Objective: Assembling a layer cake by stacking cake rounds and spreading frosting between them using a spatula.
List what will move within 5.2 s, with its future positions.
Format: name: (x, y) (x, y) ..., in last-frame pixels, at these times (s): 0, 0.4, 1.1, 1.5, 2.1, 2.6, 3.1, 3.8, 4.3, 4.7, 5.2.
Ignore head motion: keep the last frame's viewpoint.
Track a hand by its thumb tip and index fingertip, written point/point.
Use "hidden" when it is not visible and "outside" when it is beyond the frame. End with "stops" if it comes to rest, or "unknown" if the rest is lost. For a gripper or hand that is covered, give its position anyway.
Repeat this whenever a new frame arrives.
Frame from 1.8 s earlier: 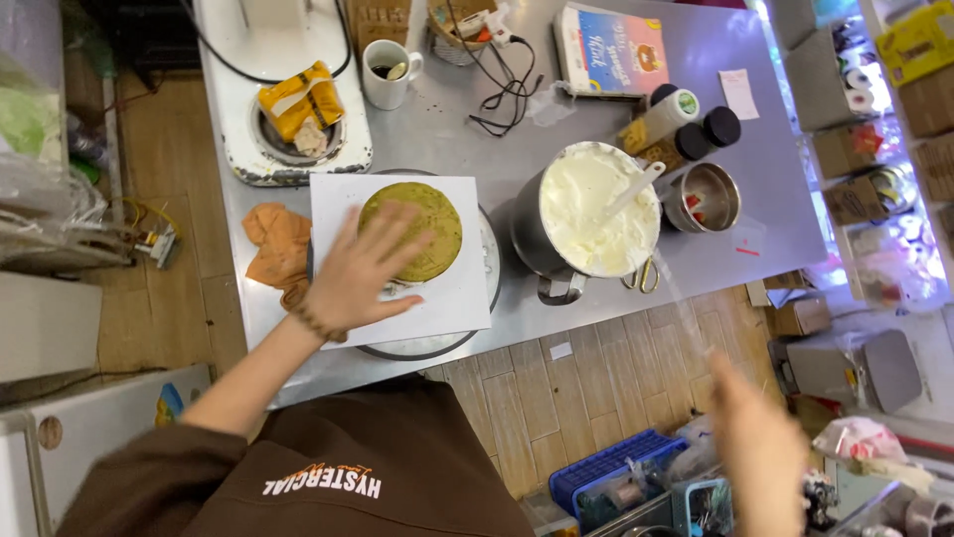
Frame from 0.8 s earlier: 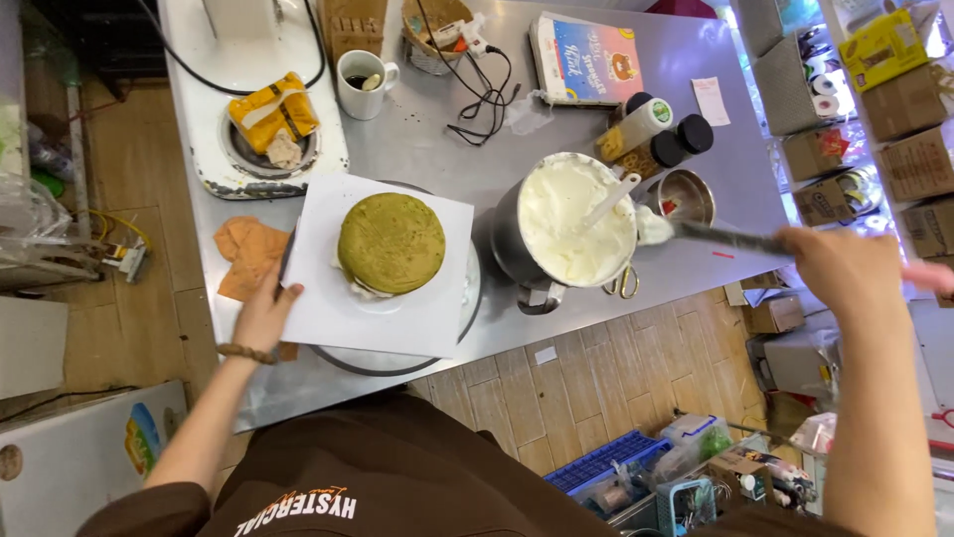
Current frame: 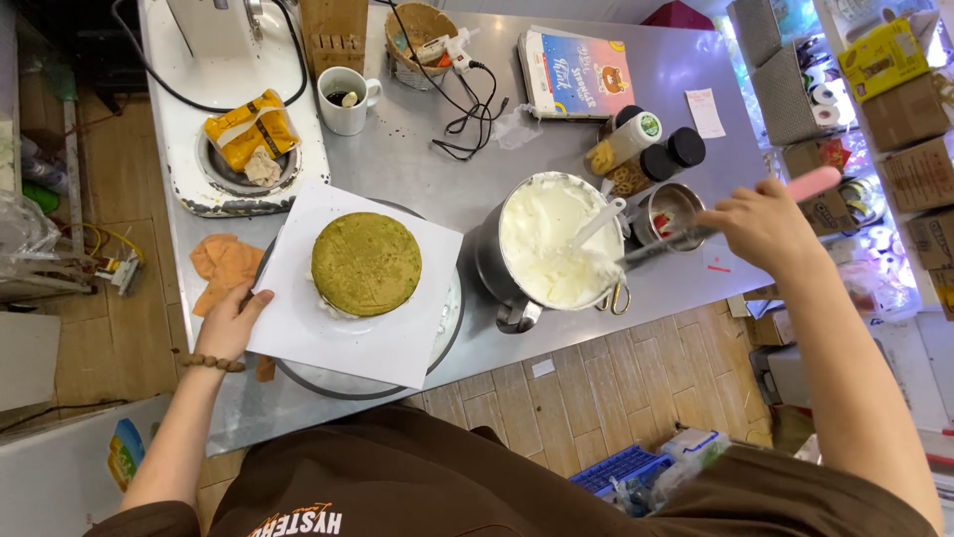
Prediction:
metal icing spatula with pink handle: (698, 231) (705, 299) (626, 313) (451, 298) (297, 271) (279, 239) (310, 269) (326, 239) (335, 280) (327, 277) (595, 255)
round green layer cake: (365, 264) (380, 256) (378, 256) (379, 253) (380, 255) (367, 256) (382, 250) (394, 266) (397, 267) (406, 270) (393, 254)
left hand: (270, 292)/(264, 285) (279, 293)/(277, 289) (283, 308)/(282, 301) (320, 344)/(293, 316) (324, 353)/(317, 320) (331, 367)/(325, 340) (292, 316)/(292, 298) (328, 346)/(308, 326) (317, 341)/(306, 324) (316, 337)/(308, 323) (315, 359)/(307, 346)
right hand: (728, 227)/(707, 228) (735, 302)/(733, 298) (649, 323)/(647, 327) (513, 343)/(476, 307) (310, 268)/(308, 265) (288, 242)/(295, 241) (321, 266)/(317, 263) (332, 247)/(338, 245) (346, 275)/(346, 273) (351, 284)/(338, 272) (607, 252)/(614, 255)

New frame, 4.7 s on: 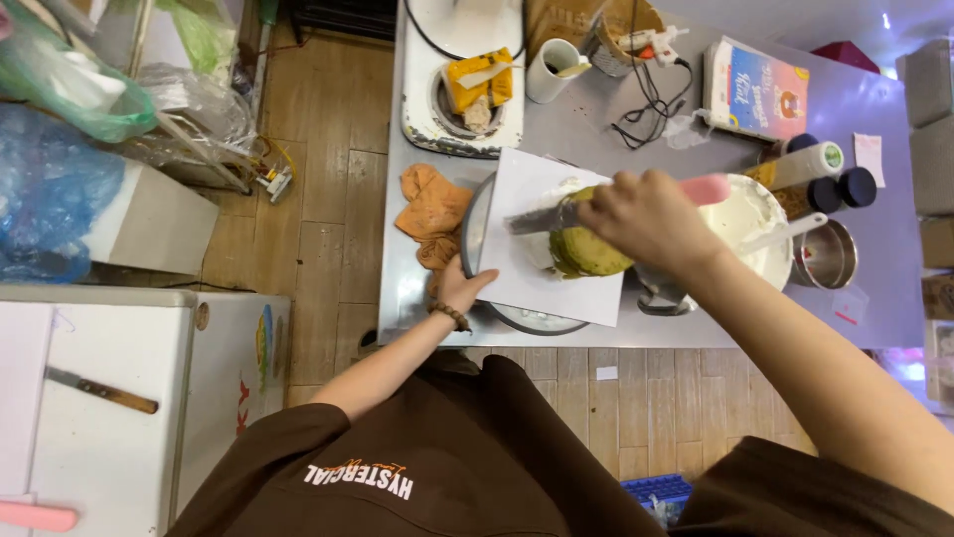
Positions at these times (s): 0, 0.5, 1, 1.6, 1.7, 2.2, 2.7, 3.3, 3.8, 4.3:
metal icing spatula with pink handle: (589, 212) (793, 263) (761, 259) (726, 220) (663, 215) (591, 224) (596, 183) (587, 220) (577, 197) (563, 195)
round green layer cake: (592, 234) (574, 218) (560, 210) (593, 220) (588, 219) (596, 234) (601, 232) (592, 243) (578, 242) (574, 231)
white square cake board: (555, 239) (544, 235) (536, 231) (556, 232) (553, 230) (559, 239) (562, 236) (555, 241) (555, 244) (548, 238)
round metal cake turntable: (546, 248) (534, 242) (527, 240) (551, 239) stops
left hand: (495, 274)/(484, 260) (487, 294)/(476, 281) (490, 300)/(474, 284) (485, 281)/(480, 272) (515, 301)/(515, 299) (542, 309)/(540, 302) (540, 309)/(538, 300) (502, 276)/(498, 265) (496, 272)/(489, 263) (515, 311)/(518, 293)
right hand: (612, 222)/(600, 210) (812, 262)/(812, 267) (775, 258)/(760, 264) (760, 241)/(728, 218) (688, 230)/(656, 219) (613, 219)/(606, 220) (609, 190)/(610, 192) (605, 226)/(599, 223) (584, 201)/(583, 202) (577, 209)/(579, 209)

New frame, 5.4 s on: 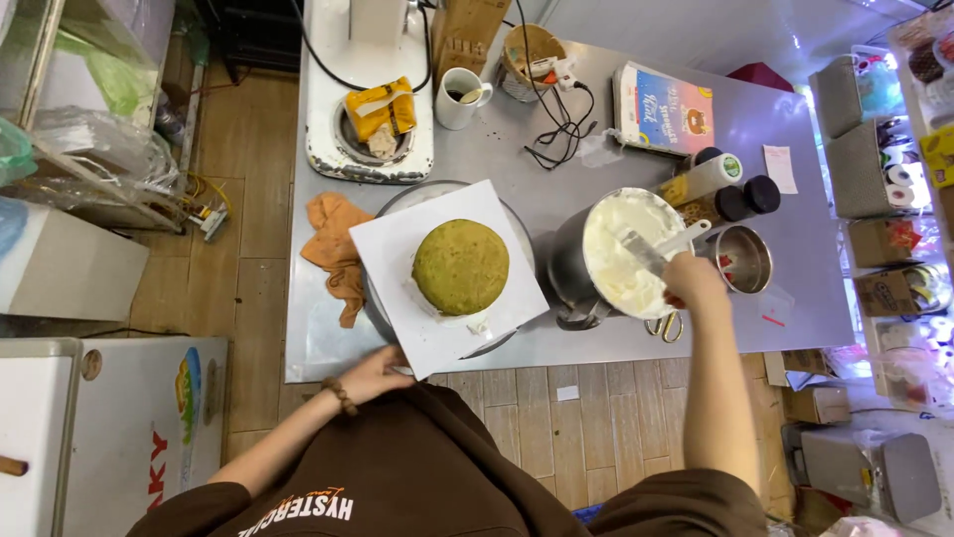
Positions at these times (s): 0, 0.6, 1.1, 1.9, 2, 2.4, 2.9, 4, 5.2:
metal icing spatula with pink handle: (660, 267) (677, 275) (688, 263) (572, 338) (627, 303) (640, 256) (647, 281) (592, 306) (545, 335)
round green layer cake: (461, 267) (469, 268) (474, 269) (489, 269) (487, 264) (480, 257) (478, 261) (483, 250) (468, 254)
left hand: (408, 376)/(409, 350) (375, 302)/(365, 281) (397, 338)/(391, 320) (366, 280)/(358, 259) (364, 286)/(355, 264) (363, 296)/(353, 274) (362, 298)/(353, 279) (361, 288)/(348, 272) (331, 291)/(363, 295)
right hand: (672, 270)/(671, 286) (682, 278)/(670, 286) (694, 272)/(680, 273) (602, 366)/(597, 342) (654, 349)/(646, 320) (646, 253)/(641, 264) (652, 277)/(645, 277) (603, 350)/(601, 323) (562, 382)/(562, 355)

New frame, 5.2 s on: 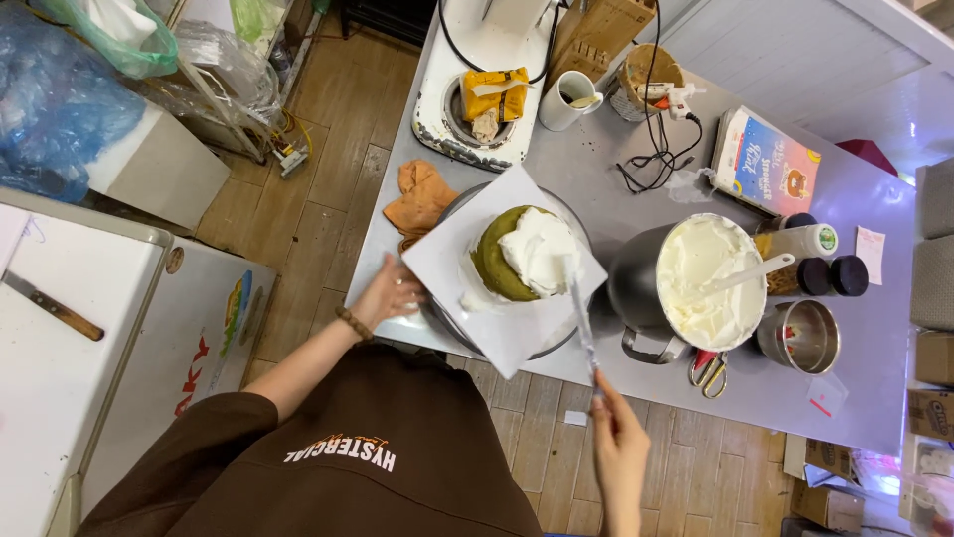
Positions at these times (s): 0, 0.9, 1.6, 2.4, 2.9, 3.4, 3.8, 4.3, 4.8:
metal icing spatula with pink handle: (589, 351) (604, 364) (572, 327) (563, 359) (560, 331) (683, 311) (665, 399) (703, 322) (773, 424)
round green layer cake: (526, 254) (539, 272) (538, 245) (538, 273) (542, 249) (524, 247) stops
left hand: (390, 256)/(415, 268) (376, 230)/(413, 238) (374, 261)/(435, 282) (355, 232)/(422, 243) (335, 222)/(408, 231) (360, 240)/(422, 256) (434, 272)/(438, 261) (419, 267)/(434, 273) (417, 263)/(432, 267)
right hand: (595, 400)/(602, 374) (607, 413)/(622, 391) (577, 369)/(588, 348) (566, 404)/(579, 379) (562, 371)/(576, 349) (653, 339)/(672, 320) (649, 442)/(661, 423) (696, 345)/(735, 328) (782, 472)/(786, 450)

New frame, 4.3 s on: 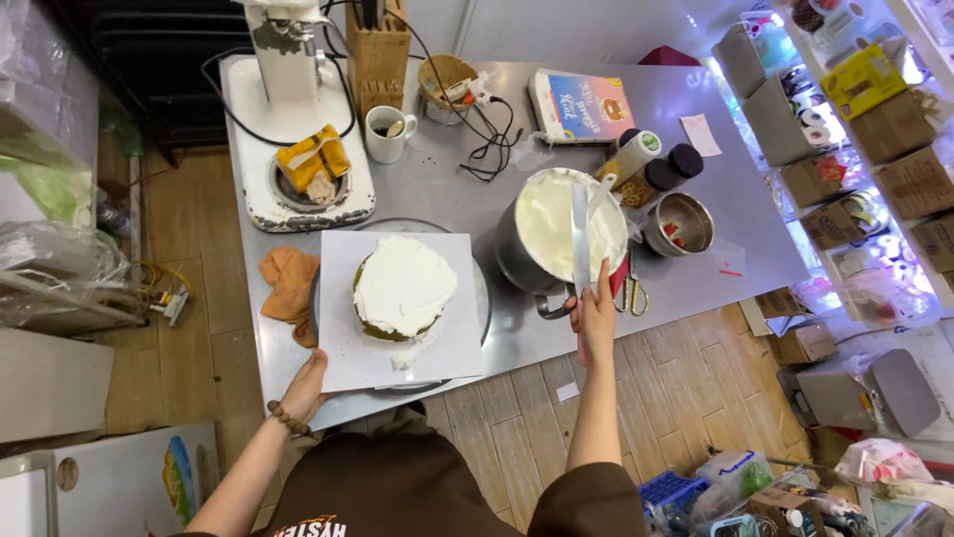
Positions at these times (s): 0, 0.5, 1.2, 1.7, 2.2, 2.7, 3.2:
metal icing spatula with pink handle: (581, 272) (676, 326) (632, 265) (613, 246) (594, 233) (596, 245) (389, 267)
left hand: (319, 349)/(342, 345) (316, 345)/(338, 341) (319, 350)/(333, 336) (322, 350)/(331, 338) (327, 353)/(335, 341) (333, 348)/(338, 337) (284, 326)/(321, 314)
right hand: (585, 293)/(608, 263) (700, 363)/(696, 343) (641, 264)/(633, 263) (620, 243)/(624, 241) (601, 237)/(600, 240) (602, 243)/(607, 242) (437, 279)/(396, 256)

